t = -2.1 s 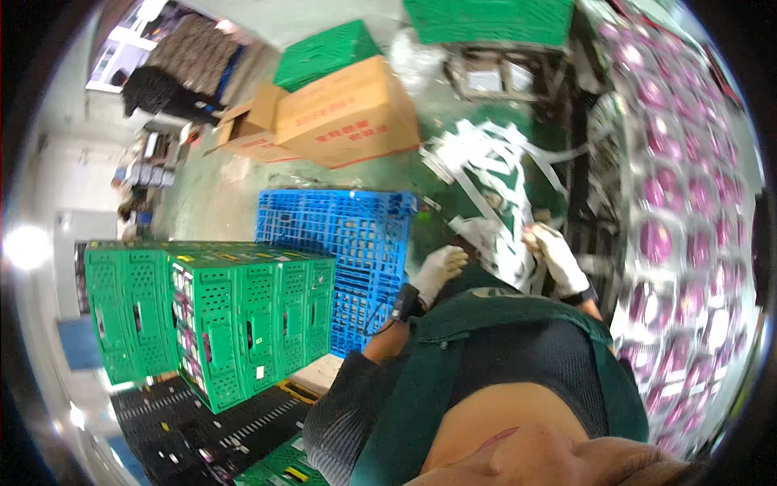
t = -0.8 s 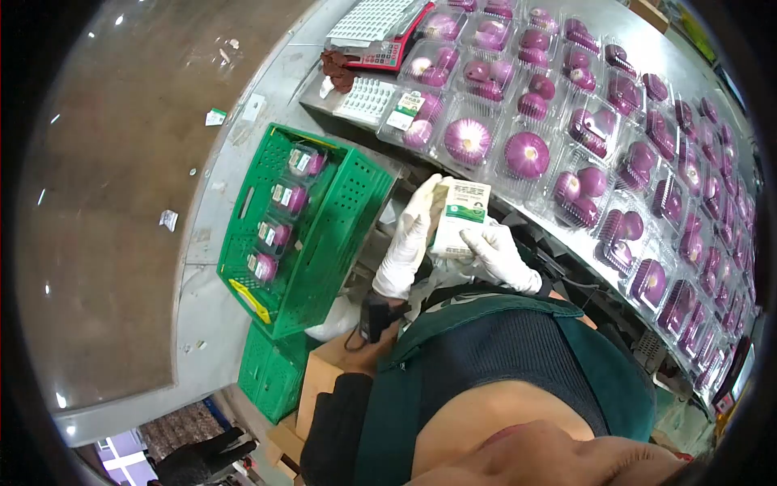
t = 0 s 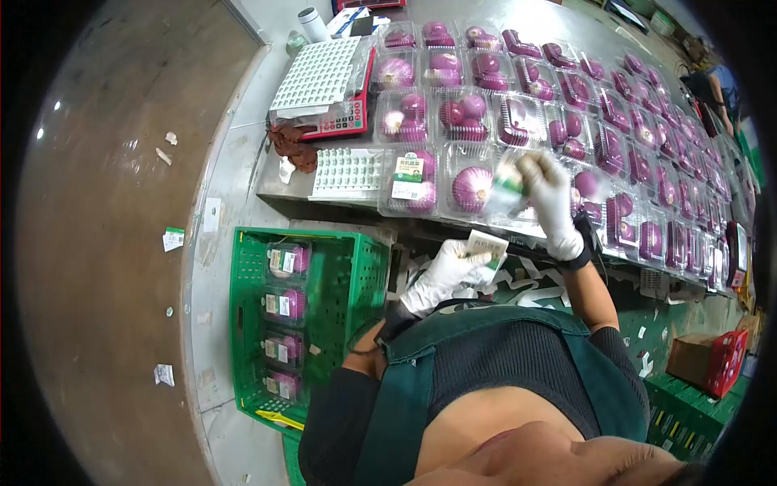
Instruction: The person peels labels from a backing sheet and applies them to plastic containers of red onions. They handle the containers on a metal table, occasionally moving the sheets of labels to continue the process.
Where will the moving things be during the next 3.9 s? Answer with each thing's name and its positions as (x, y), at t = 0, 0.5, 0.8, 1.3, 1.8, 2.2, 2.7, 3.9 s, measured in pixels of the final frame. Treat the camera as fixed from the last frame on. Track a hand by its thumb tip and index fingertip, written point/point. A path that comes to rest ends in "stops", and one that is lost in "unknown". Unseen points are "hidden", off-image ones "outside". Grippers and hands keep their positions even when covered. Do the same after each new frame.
strip of labels on white backing: (484, 254) (454, 236) (490, 225) (525, 255) (494, 227) (518, 225) (466, 200) (383, 147)
green and white label: (506, 186) (475, 173) stops
green and white label: hidden hidden hidden (567, 182) (539, 177) stops
green and white label: hidden hidden hidden hidden hidden hidden (477, 114) (402, 109)
left hand: (491, 260)/(497, 253) (451, 229)/(454, 221) (484, 198)/(488, 210) (509, 236)/(510, 244) (484, 200)/(491, 209) (513, 197)/(514, 201) (465, 191)/(467, 185) (376, 129)/(381, 123)
right hand: (515, 167)/(514, 168) (487, 159)/(497, 139) (495, 193)/(490, 197) (581, 172)/(577, 169) (538, 185)/(547, 156) (531, 197)/(529, 197) (485, 100)/(486, 101) (388, 54)/(394, 51)

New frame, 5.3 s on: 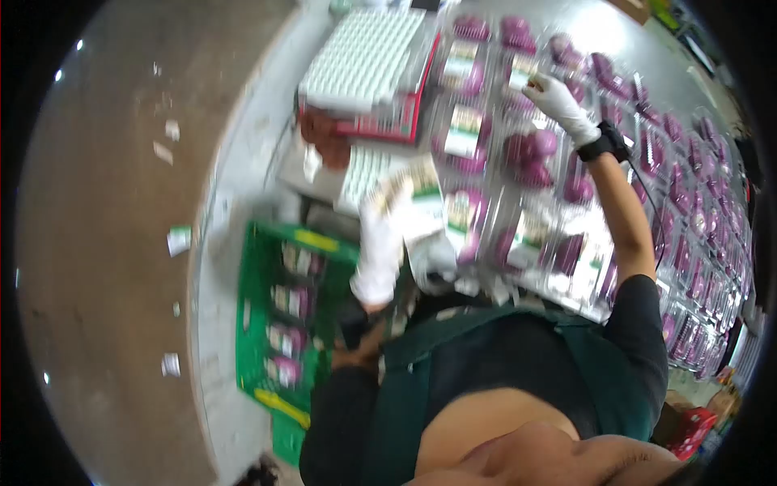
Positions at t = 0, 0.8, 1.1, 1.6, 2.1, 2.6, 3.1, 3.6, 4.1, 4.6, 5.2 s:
strip of labels on white backing: (419, 204) (380, 461) outside (567, 415) (578, 385) (579, 355) (591, 382) (605, 384) (605, 376) (519, 251) (567, 257)
green and white label: hidden hidden hidden hidden (622, 358) (630, 283) stops
green and white label: hidden hidden hidden hidden hidden hidden (612, 360) (657, 321) (654, 315) stops
green and white label: hidden hidden hidden hidden hidden hidden hidden hidden (621, 353) (556, 159) (542, 152)
left hand: (406, 185)/(419, 170) outside outside (569, 410)/(575, 404) (585, 382)/(590, 375) (588, 346)/(589, 340) (593, 364)/(589, 358) (603, 384)/(610, 376) (605, 363)/(603, 356) (517, 238)/(522, 223) (554, 239)/(544, 235)
right hand: (523, 86)/(530, 84) (433, 400)/(428, 384) (463, 425)/(463, 413) (575, 416)/(581, 408) (641, 360)/(637, 356) (645, 289)/(658, 284) (629, 362)/(625, 360) (664, 320)/(668, 314) (633, 357)/(631, 350) (557, 157)/(563, 150) (612, 207)/(606, 206)

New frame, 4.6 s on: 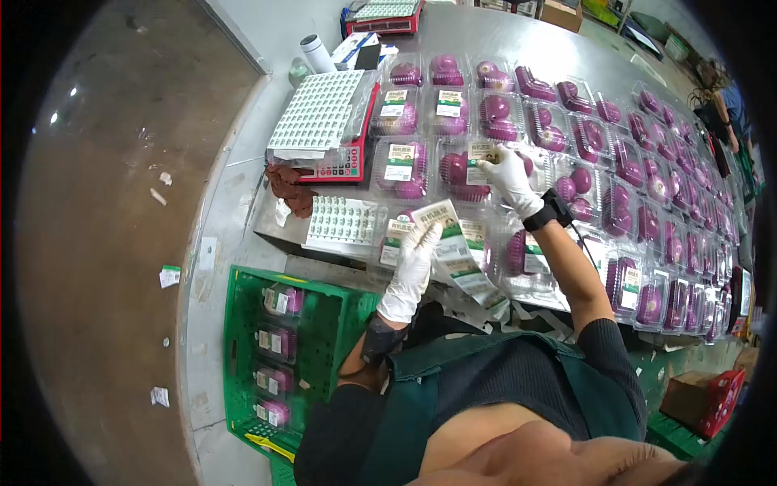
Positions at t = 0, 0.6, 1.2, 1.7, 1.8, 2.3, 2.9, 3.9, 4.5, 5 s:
strip of labels on white backing: (449, 243) (503, 243) (496, 242) (509, 233) (493, 224) (443, 182) (413, 174) (437, 188) (424, 174) (483, 165)
green and white label: hidden (516, 189) (527, 171) stops
green and white label: hidden hidden hidden (511, 182) (518, 112) (502, 108) hidden (502, 107) stops
green and white label: hidden hidden hidden hidden hidden hidden (414, 47) (402, 65) stops
green and white label: hidden hidden hidden hidden hidden hidden hidden (431, 126) (447, 61) (447, 61)
left hand: (442, 231)/(447, 218) (485, 229)/(479, 231) (492, 223)/(494, 213) (522, 193)/(514, 183) (502, 182)/(505, 181) (441, 144)/(448, 152) (404, 141)/(413, 140) (442, 138)/(442, 133) (419, 153)/(419, 149) (482, 126)/(479, 119)
right hand: (478, 161)/(484, 155) (529, 182)/(524, 185) (529, 163)/(545, 157) (523, 154)/(520, 150) (523, 88)/(523, 89) (490, 91)/(495, 85) (409, 46)/(417, 40) (433, 107)/(429, 108) (461, 46)/(469, 44) (475, 117)/(471, 114)

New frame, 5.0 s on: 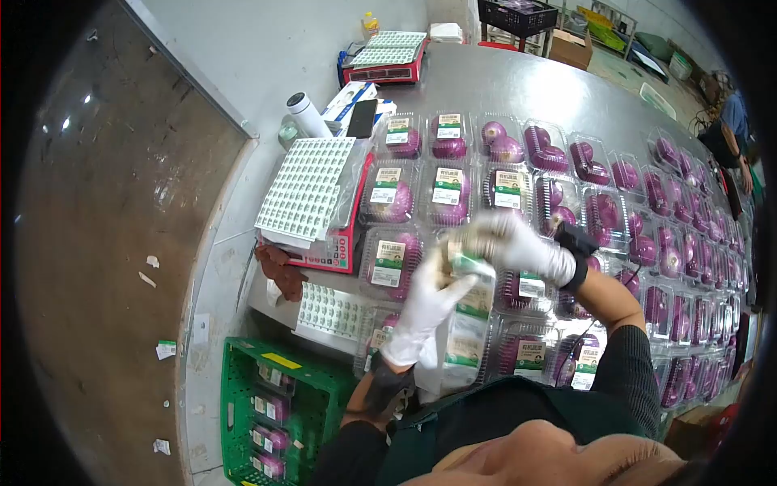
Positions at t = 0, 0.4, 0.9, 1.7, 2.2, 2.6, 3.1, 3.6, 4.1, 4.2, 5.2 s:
strip of labels on white backing: (469, 316) (453, 277) (450, 308) (537, 384) (566, 382) (555, 380) (562, 361) (541, 337) (523, 330) (518, 342) outside
green and white label: (467, 253) (502, 125) stops
green and white label: hidden hidden hidden hidden (586, 333) (591, 211) (566, 202) stops
green and white label: hidden hidden hidden hidden hidden hidden (569, 321) (579, 143) (552, 140) stops
left hand: (473, 267)/(472, 249) (449, 256)/(448, 246) (441, 260)/(434, 245) (553, 337)/(561, 324) (565, 364)/(550, 332) (561, 355)/(567, 347) (569, 312)/(568, 313) (545, 310)/(551, 305) (523, 311)/(532, 308) (516, 315)/(525, 312) unknown
right hand: (467, 246)/(464, 239) (493, 122)/(503, 115) (454, 261)/(445, 245) (556, 336)/(556, 328) (606, 327)/(604, 326) (597, 207)/(604, 200) (579, 323)/(574, 318) (578, 138)/(582, 135) (570, 132)/(576, 132) (558, 147)/(561, 145) outside

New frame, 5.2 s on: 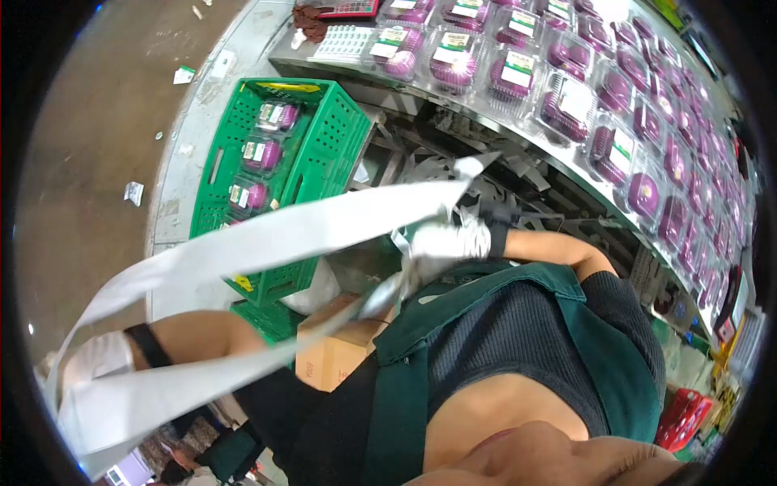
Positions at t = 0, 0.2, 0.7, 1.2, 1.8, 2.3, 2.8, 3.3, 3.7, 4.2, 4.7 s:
strip of labels on white backing: (279, 243) (280, 263) (579, 156) (606, 127) (582, 61) (613, 119) (625, 105) (596, 69) (605, 76) (617, 62) (613, 71)
green and white label: hidden hidden hidden (628, 47) (578, 48) stops
green and white label: hidden hidden hidden hidden hidden hidden (623, 87) (603, 28) stops
left hand: (52, 314)/(50, 293) (75, 263)/(73, 253) (580, 135)/(577, 134) (615, 113)/(615, 112) (580, 49)/(580, 58) (615, 104)/(616, 105) (627, 80)/(617, 90) (594, 42)/(596, 42) (600, 46)/(598, 51) (615, 23)/(615, 21) (622, 49)/(616, 46)
right hand: (416, 279)/(414, 270) (410, 272)/(409, 267) (600, 150)/(596, 150) (643, 47)/(642, 48) (603, 48)/(600, 47) (639, 83)/(643, 87) (640, 85)/(635, 84) (604, 21)/(612, 22) (620, 41)/(617, 42) (616, 31)/(615, 30) (641, 13)/(640, 11)

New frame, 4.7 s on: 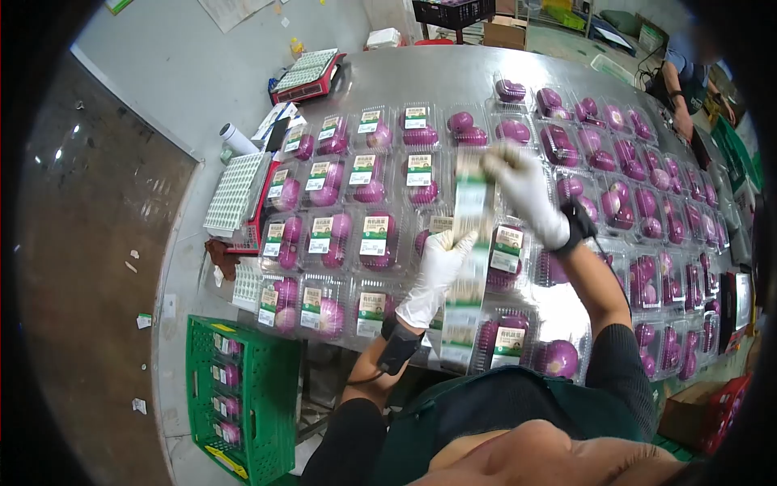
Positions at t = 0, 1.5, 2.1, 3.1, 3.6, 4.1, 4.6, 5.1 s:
strip of labels on white backing: (464, 286) (554, 365) (562, 351) (535, 285) (509, 266) (582, 407) (561, 445) (573, 428)
green and white label: (471, 182) (467, 119) (467, 119) (467, 119) (467, 119) (467, 119) (467, 119) hidden
green and white label: hidden hidden (571, 302) (534, 185) stops
green and white label: hidden hidden hidden (551, 140) (516, 128) (516, 128) hidden hidden
green and white label: hidden hidden hidden hidden hidden (609, 380) (585, 375) (589, 397)
left hand: (473, 241)/(470, 232) (561, 351)/(566, 345) (579, 312)/(571, 299) (548, 240)/(548, 236) (502, 239)/(502, 233) (574, 411)/(564, 389) (557, 446)/(561, 440) (565, 418)/(566, 406)
right hand: (487, 162)/(486, 157) (570, 267)/(576, 254) (591, 294)/(590, 287) (556, 137)/(557, 131) (525, 119)/(533, 110) (622, 373)/(624, 369) (591, 374)/(595, 364) (589, 423)/(589, 410)

